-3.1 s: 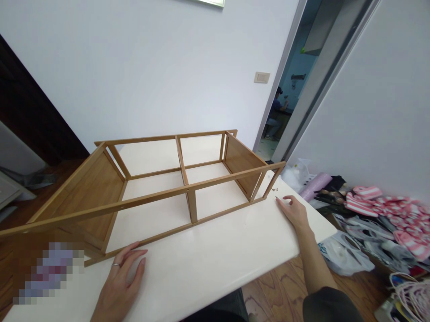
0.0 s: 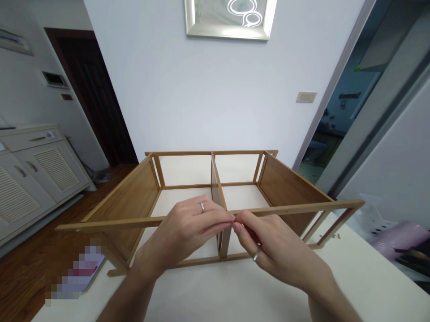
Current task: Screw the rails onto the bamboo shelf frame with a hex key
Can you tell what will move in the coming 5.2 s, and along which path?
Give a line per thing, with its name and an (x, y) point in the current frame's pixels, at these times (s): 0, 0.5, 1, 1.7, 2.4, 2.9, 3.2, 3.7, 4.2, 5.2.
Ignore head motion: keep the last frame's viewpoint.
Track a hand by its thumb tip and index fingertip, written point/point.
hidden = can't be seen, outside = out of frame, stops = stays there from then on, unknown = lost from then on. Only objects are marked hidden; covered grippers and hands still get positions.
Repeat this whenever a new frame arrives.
silver hex key: (256, 257) (264, 245) (254, 241) (250, 256) (250, 254) (250, 258) (251, 257) (249, 258) (250, 257) (246, 254)
small metal screw: (233, 215) (236, 217) (231, 215) (230, 226) (229, 227) (228, 228) (227, 229) (227, 231) (228, 229) (227, 225)
left hand: (227, 223)/(233, 220) (221, 220)/(224, 207) (220, 223)/(227, 208) (220, 224)/(227, 203) (219, 223)/(224, 214) (220, 222)/(223, 219) (219, 220)/(221, 218) (220, 219)/(221, 216) (220, 220)/(222, 217) (220, 224)/(222, 224)
right hand: (236, 226)/(239, 236) (240, 222)/(244, 226) (237, 217)/(239, 225) (234, 230)/(236, 244) (231, 231)/(237, 244) (232, 233)/(236, 247) (233, 232)/(236, 244) (233, 233)/(235, 244) (235, 232)/(237, 246) (232, 229)/(236, 245)

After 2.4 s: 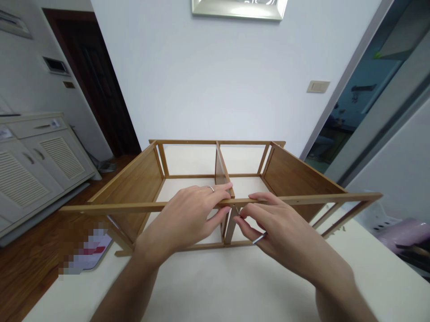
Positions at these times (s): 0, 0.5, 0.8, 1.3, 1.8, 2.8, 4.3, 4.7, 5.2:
silver hex key: (259, 239) (259, 242) (260, 241) (258, 242) (259, 241) (254, 239) (255, 215) stops
small metal screw: (237, 212) (236, 213) (235, 214) (235, 215) (236, 214) (235, 210) (232, 197) (234, 202) (233, 201)
left hand: (226, 208)/(231, 201) (227, 207)/(230, 205) (226, 206)/(228, 204) (228, 205)/(228, 202) (227, 206)/(228, 203) (227, 209)/(228, 210) (223, 196)/(224, 210) (226, 195)/(226, 207) (231, 191)/(229, 187)
right hand: (239, 216)/(245, 229) (240, 218)/(244, 231) (241, 217)/(244, 229) (242, 217)/(243, 229) (243, 217)/(245, 231) (240, 214)/(244, 230) (237, 201)/(240, 200) (237, 202)/(240, 198) (239, 200)/(238, 193)

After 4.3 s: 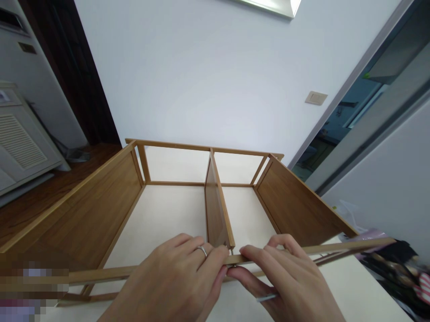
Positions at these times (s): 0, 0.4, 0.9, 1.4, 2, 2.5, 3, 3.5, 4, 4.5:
bamboo shelf frame: (218, 219) (217, 218) (218, 217) (218, 216) (217, 216) (211, 228) (214, 225) (215, 225) (220, 219) (222, 220)
silver hex key: (266, 297) (267, 296) (268, 297) (267, 295) (266, 295) (265, 301) (258, 307) (250, 312) outside (249, 320)
small metal screw: (232, 253) (234, 264) (233, 262) (233, 262) (231, 261) hidden hidden hidden hidden hidden
left hand: (220, 258)/(219, 271) (224, 258)/(221, 264) (234, 259)/(228, 236) (227, 259)/(231, 237) (224, 262)/(228, 239) (240, 317)/(249, 276) outside/(244, 306) (215, 278)/(222, 267) (222, 242)/(235, 239) (230, 245)/(237, 242)
right hand: (239, 263)/(242, 258) (240, 268)/(242, 255) (243, 263)/(241, 247) (243, 262)/(241, 247) (237, 263)/(238, 250) (250, 267)/(245, 274) (244, 268)/(234, 283) (237, 268)/(237, 285) (243, 273)/(243, 301) (241, 270)/(242, 297)

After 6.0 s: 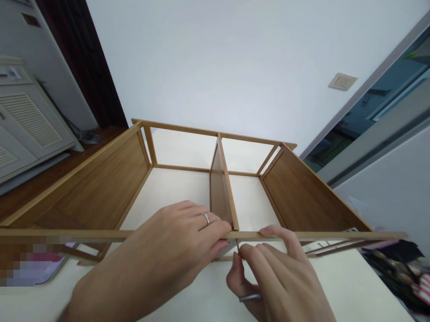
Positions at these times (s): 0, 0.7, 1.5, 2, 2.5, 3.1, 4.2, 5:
bamboo shelf frame: (223, 199) (224, 211) (225, 232) (222, 224) (220, 222) (219, 212) (217, 243) (222, 230)
silver hex key: (250, 298) outside hidden hidden hidden hidden hidden hidden
small metal screw: (238, 248) (288, 280) (319, 288) (289, 271) (279, 270) (272, 266) hidden hidden
left hand: (225, 242)/(230, 238) (202, 267)/(203, 255) (200, 281)/(200, 277) (201, 283)/(202, 283) (199, 281)/(200, 280) (203, 285)/(204, 269) (54, 279)/(59, 281) (79, 291)/(68, 286)
right hand: (244, 251)/(246, 277) (298, 291)/outside (328, 299)/(312, 303) (293, 281)/(279, 280) (283, 278)/(272, 280) (273, 275)/(265, 276) (237, 298)/(228, 265) (241, 259)/(233, 251)

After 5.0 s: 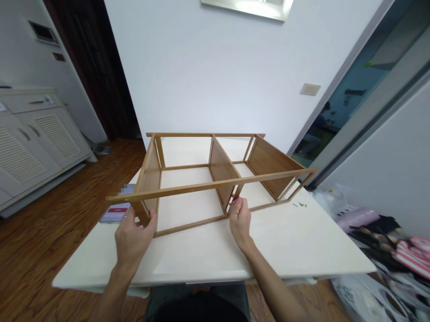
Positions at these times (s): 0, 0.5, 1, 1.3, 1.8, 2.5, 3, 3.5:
bamboo shelf frame: (223, 177) (225, 168) (220, 160) (212, 156) (208, 161) (208, 164) (209, 162) (205, 162)
silver hex key: hidden hidden (222, 211) (205, 198) (204, 206) (196, 209) (203, 214) (193, 223)
small metal screw: hidden hidden hidden (197, 178) (197, 186) (191, 187) (197, 192) (185, 201)
left hand: (152, 210)/(145, 210) (179, 212)/(170, 201) (166, 180)/(180, 171) (171, 188)/(179, 182) (174, 187)/(179, 182) (175, 187)/(183, 181) (173, 189)/(185, 182) (172, 192)/(184, 189)
right hand: (235, 198)/(231, 200) (243, 182)/(241, 184) (215, 189)/(211, 194) (195, 180)/(189, 181) (196, 186)/(194, 191) (191, 189)/(189, 194) (193, 193)/(194, 199) (184, 203)/(188, 214)

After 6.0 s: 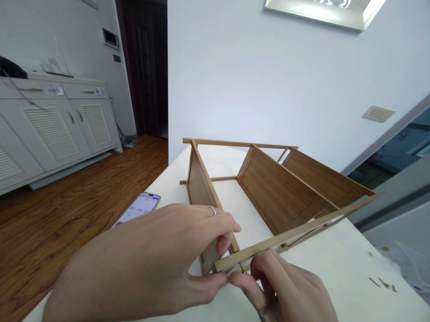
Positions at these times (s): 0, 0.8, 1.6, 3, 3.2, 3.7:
bamboo shelf frame: (280, 201) (287, 205) (299, 211) (302, 212) stops
silver hex key: (265, 312) outside outside (251, 319) (250, 293) (240, 291)
left hand: (218, 268)/(217, 256) (221, 267)/(252, 271) (220, 263)/(252, 273) (219, 263)/(248, 285) (228, 269)/(247, 284) (230, 269)/(246, 281)
right hand: (236, 277)/(256, 286) (246, 276)/(246, 297) outside outside/(250, 318) (263, 321)/(249, 311) (254, 317)/(235, 306)

